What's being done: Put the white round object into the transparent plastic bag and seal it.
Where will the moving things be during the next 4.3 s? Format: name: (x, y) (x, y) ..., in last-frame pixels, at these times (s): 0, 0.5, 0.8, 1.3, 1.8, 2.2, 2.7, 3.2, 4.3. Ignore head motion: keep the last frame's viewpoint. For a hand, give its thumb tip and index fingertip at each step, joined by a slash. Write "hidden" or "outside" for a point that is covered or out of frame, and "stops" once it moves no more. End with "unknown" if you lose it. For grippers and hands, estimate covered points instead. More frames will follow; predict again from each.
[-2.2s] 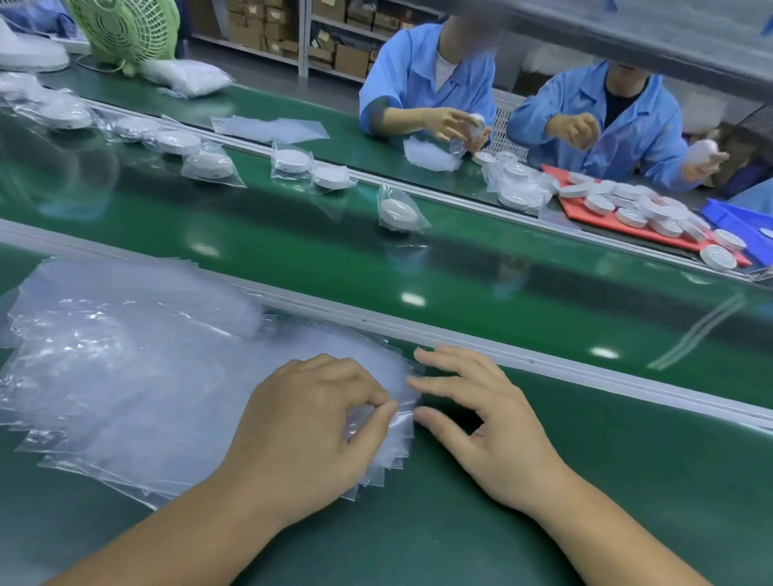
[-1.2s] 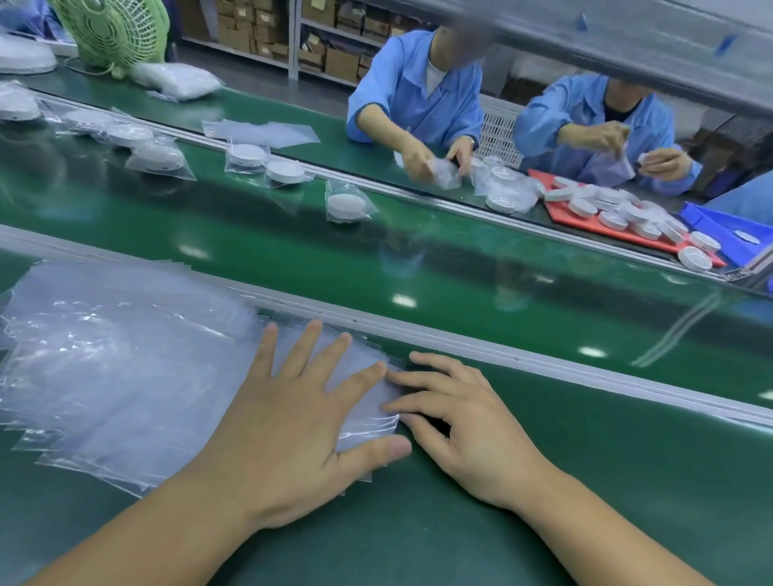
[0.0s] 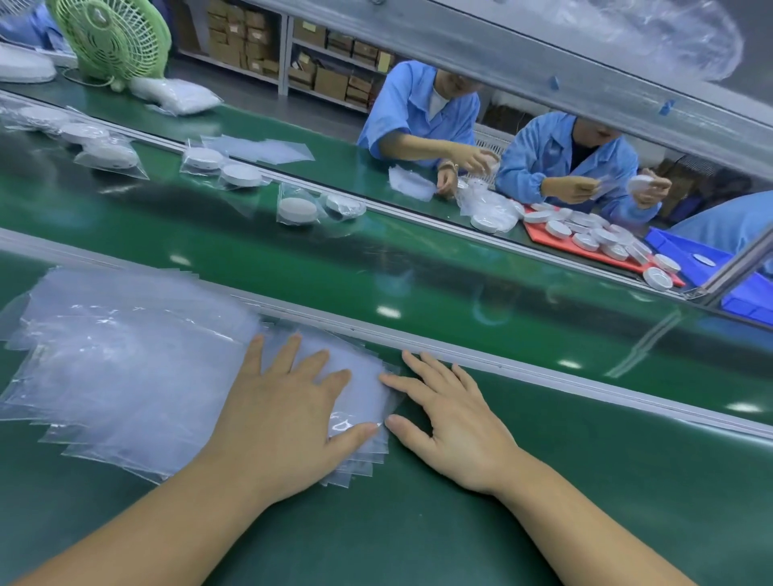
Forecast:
right hand: (391, 416)/(382, 370) (391, 416)/(385, 367) (391, 415)/(385, 366) (391, 414)/(388, 364) (391, 416)/(387, 368) (388, 416)/(386, 368) (390, 417)/(387, 366) (391, 417)/(396, 351) (393, 414)/(399, 353)

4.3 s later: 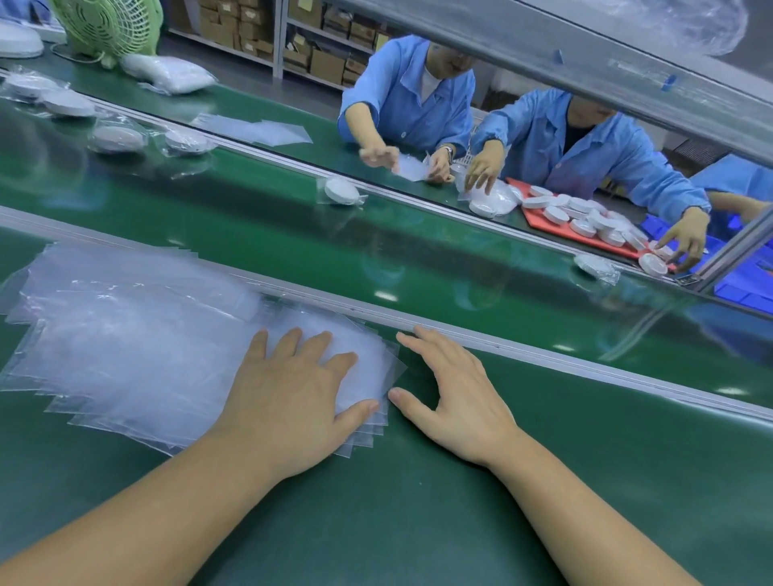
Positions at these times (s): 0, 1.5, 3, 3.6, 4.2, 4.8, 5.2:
left hand: (376, 398)/(354, 346) (374, 401)/(356, 350) (371, 419)/(354, 337) (302, 359)/(264, 296) (244, 318)/(199, 281) (254, 300)/(225, 255) (248, 296)/(217, 260)
right hand: (394, 390)/(400, 332) (399, 388)/(399, 347) (398, 388)/(393, 353) (401, 390)/(391, 359) stops

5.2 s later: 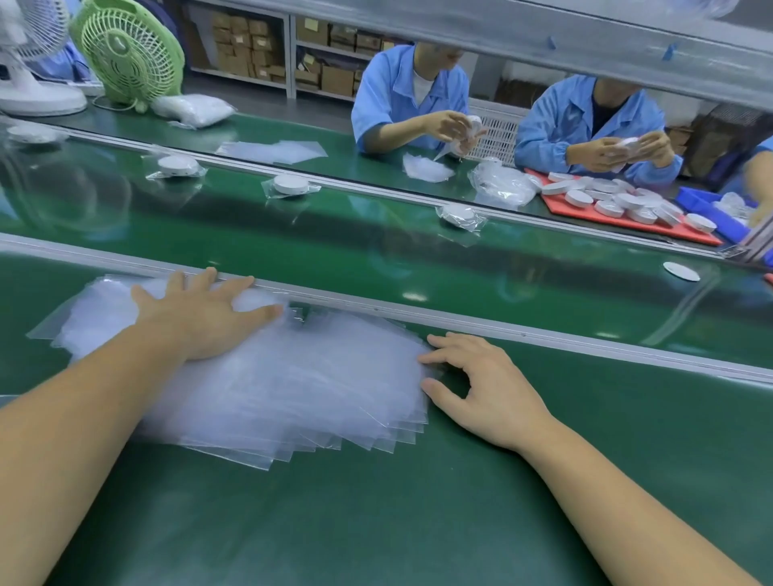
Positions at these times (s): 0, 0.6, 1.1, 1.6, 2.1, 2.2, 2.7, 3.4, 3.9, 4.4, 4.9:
left hand: (278, 303)/(249, 274) (371, 422)/(366, 329) (381, 415)/(386, 367) (373, 405)/(382, 382) (372, 405)/(383, 371) (372, 405)/(383, 369) (370, 405)/(383, 365) (370, 405)/(382, 362) stops
right hand: (428, 381)/(416, 358) (418, 385)/(397, 372) (423, 389)/(410, 356) (427, 385)/(413, 360) stops

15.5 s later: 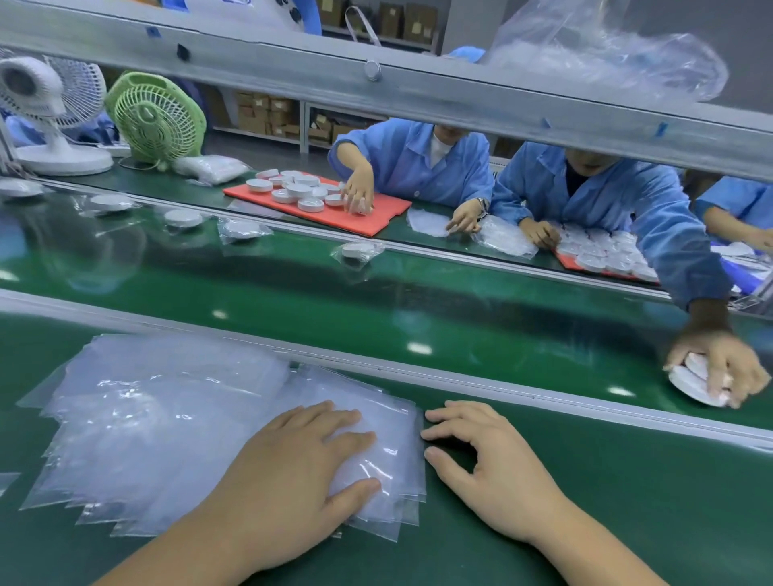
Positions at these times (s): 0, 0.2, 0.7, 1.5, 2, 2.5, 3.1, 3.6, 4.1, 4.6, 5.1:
white round object: (694, 384) (694, 384) (694, 384) (694, 384) (694, 384) (694, 384) (694, 384) (433, 373) (376, 448) (383, 411) hidden
transparent plastic bag: hidden hidden hidden (376, 440) (376, 440) (376, 440) (385, 444) (354, 460) (371, 468) (379, 447) (480, 264)
left hand: (378, 484)/(384, 418) (377, 481)/(381, 424) (370, 464)/(381, 424) (390, 475)/(391, 476) (384, 490)/(371, 502) (384, 474)/(387, 483) (385, 462)/(386, 471) (356, 418)/(357, 432) (399, 469)/(404, 415) (375, 409)/(379, 390) (386, 481)/(385, 486)
right hand: (431, 451)/(419, 438) (431, 453)/(418, 439) (433, 453)/(420, 439) (433, 451)/(420, 437) (431, 453)/(419, 437) (432, 451)/(419, 436) (479, 368)/(489, 330) (446, 390)/(430, 366) (396, 438)/(403, 409) (394, 425)/(397, 415) (486, 277)/(480, 279)

